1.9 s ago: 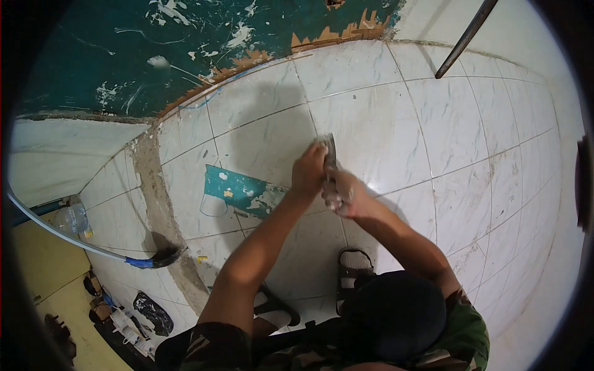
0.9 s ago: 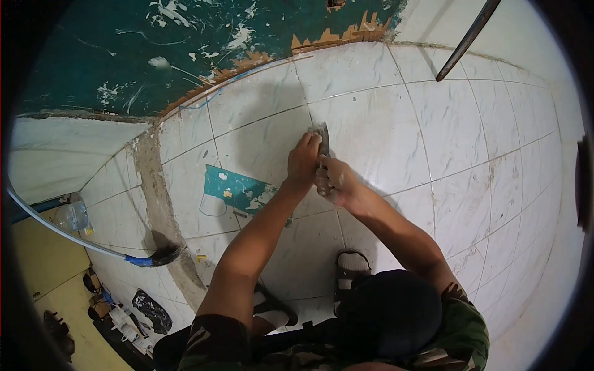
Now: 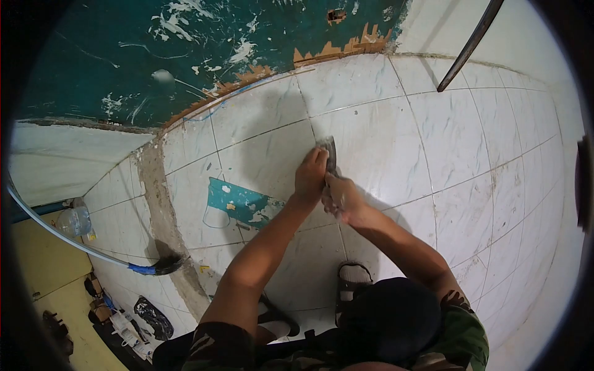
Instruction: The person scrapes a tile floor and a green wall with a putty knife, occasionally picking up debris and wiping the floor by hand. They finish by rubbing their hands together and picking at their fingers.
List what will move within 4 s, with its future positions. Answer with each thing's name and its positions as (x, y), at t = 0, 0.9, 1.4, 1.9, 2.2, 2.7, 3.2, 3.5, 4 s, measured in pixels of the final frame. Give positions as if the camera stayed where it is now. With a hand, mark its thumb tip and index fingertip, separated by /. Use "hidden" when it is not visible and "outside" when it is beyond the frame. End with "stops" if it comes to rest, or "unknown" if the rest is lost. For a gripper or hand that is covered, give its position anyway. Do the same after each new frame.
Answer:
metal putty knife: (330, 161) (320, 143) (330, 139) (336, 136) (330, 172) (316, 173) (311, 172) (304, 163) (289, 169)
left hand: (324, 165)/(326, 155) (313, 148)/(314, 138) (322, 139)/(323, 131) (327, 137)/(328, 131) (322, 171)/(325, 159) (309, 173)/(309, 162) (303, 172)/(304, 163) (299, 163)/(299, 154) (284, 172)/(282, 163)
right hand: (326, 174)/(328, 188) (322, 160)/(326, 168) (326, 144)/(326, 152) (333, 147)/(334, 154) (330, 181)/(333, 197) (311, 184)/(312, 195) (308, 177)/(311, 186) (304, 174)/(306, 184) (288, 178)/(294, 189)

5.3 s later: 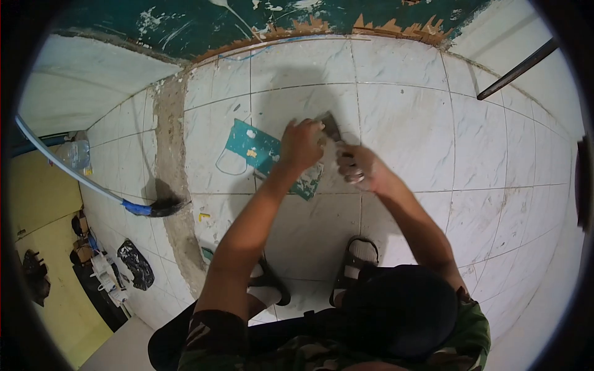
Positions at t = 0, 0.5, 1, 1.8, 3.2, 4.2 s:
metal putty knife: (336, 137) (429, 163) (461, 194) (454, 219) (341, 211) (338, 204)
teal paint-spattered sheet: (266, 155) (320, 179) (433, 249) stops
thin blue wire: (218, 168) (218, 168) (292, 149) (324, 155) (252, 175) (252, 175)
left hand: (316, 141)/(315, 127) (331, 173)/(305, 151) (387, 190)/(382, 168) (366, 211)/(370, 186) (297, 232)/(308, 215) (315, 230)/(317, 223)
right hand: (342, 144)/(350, 154) (427, 170)/(428, 181) (456, 201)/(455, 213) (449, 230)/(446, 240) (333, 236)/(350, 236) (346, 203)/(331, 213)

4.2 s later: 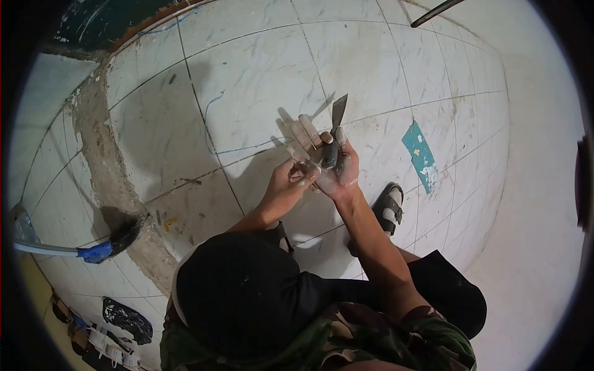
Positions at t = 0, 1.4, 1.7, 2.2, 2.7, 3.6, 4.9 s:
metal putty knife: (335, 132) (329, 140) (328, 141) (331, 141) (346, 156) (317, 166) (314, 166)
left hand: (317, 171)/(312, 165) (283, 175)/(282, 175) (287, 184)/(286, 180) (295, 175)/(290, 184) (303, 175)/(299, 178) (307, 168)/(306, 157) (303, 167)/(305, 156)
right hand: (342, 129)/(332, 143) (335, 138)/(328, 156) (334, 139)/(328, 157) (337, 140)/(331, 156) (345, 145)/(337, 156) (322, 176)/(323, 189) (316, 174)/(316, 188)

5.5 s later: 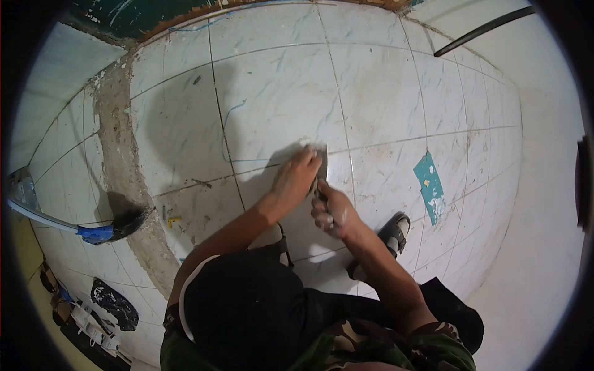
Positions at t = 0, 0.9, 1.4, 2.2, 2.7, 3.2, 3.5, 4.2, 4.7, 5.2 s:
metal putty knife: (321, 174) (311, 179) (284, 176) (265, 171) (260, 178) (238, 108) (238, 136) (222, 102) (226, 109) (247, 126)
left hand: (309, 172)/(314, 160) (302, 178)/(305, 165) (274, 175)/(275, 163) (257, 171)/(259, 158) (252, 175)/(249, 159) (229, 107)/(230, 95) (231, 138)/(230, 123) (217, 103)/(216, 90) (222, 110)/(221, 97) (239, 126)/(239, 110)
right hand: (320, 178)/(321, 193) (311, 183)/(312, 199) (285, 182)/(285, 199) (263, 178)/(264, 193) (259, 184)/(257, 199) (237, 110)/(235, 123) (236, 143)/(237, 159) (215, 110)/(213, 128) (221, 118)/(223, 132) (248, 136)/(245, 150)

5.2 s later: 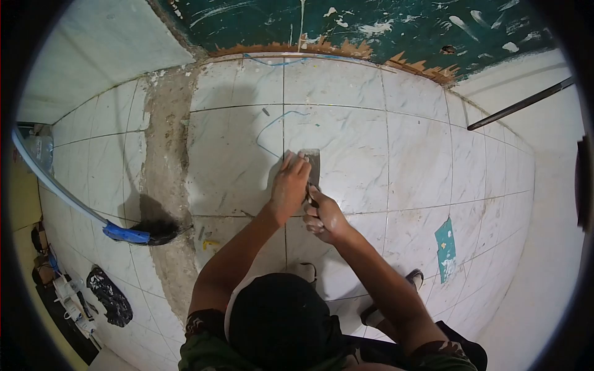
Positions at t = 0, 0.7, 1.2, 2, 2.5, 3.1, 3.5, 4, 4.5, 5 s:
metal putty knife: (314, 178) (316, 125) (314, 112) (339, 122) (357, 108) (363, 103) (361, 104) (355, 93) (343, 88) (350, 188)
left hand: (303, 175)/(307, 160) (308, 125)/(309, 118) (304, 113)/(306, 105) (329, 118)/(334, 111) (346, 101)/(351, 95) (352, 101)/(357, 93) (349, 104)/(353, 95) (344, 91)/(349, 82) (332, 83)/(335, 77) (342, 191)/(350, 176)
right hand: (314, 187)/(311, 200) (316, 127)/(318, 136) (311, 116)/(315, 123) (341, 120)/(339, 130) (358, 107)/(359, 113) (361, 104)/(357, 113) (360, 103)/(362, 111) (354, 96)/(358, 99) (339, 87)/(343, 92) (350, 197)/(347, 209)

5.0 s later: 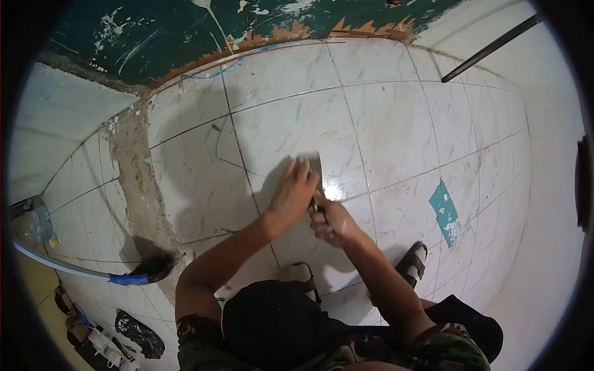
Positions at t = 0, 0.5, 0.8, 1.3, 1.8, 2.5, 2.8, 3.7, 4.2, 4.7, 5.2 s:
metal putty knife: (316, 183) (324, 122) (344, 200) (359, 148) (374, 180) (348, 251) (342, 253) stops
left hand: (308, 188)/(313, 171) (321, 134)/(324, 118) (339, 210)/(344, 194) (356, 152)/(358, 141) (364, 192)/(373, 172) (350, 224)/(348, 234) (344, 215)/(353, 217) (317, 221)/(326, 225) (295, 224)/(316, 210) (277, 220)/(304, 209) (269, 234)/(292, 215)
right hand: (318, 193)/(316, 208) (327, 131)/(326, 140) (350, 212)/(350, 226) (365, 152)/(366, 165) (379, 189)/(379, 206) (367, 269)/(369, 262) (364, 243)/(366, 236) (387, 225)/(323, 199) (300, 227)/(262, 201) (288, 267)/(269, 234) (270, 250)/(260, 213)

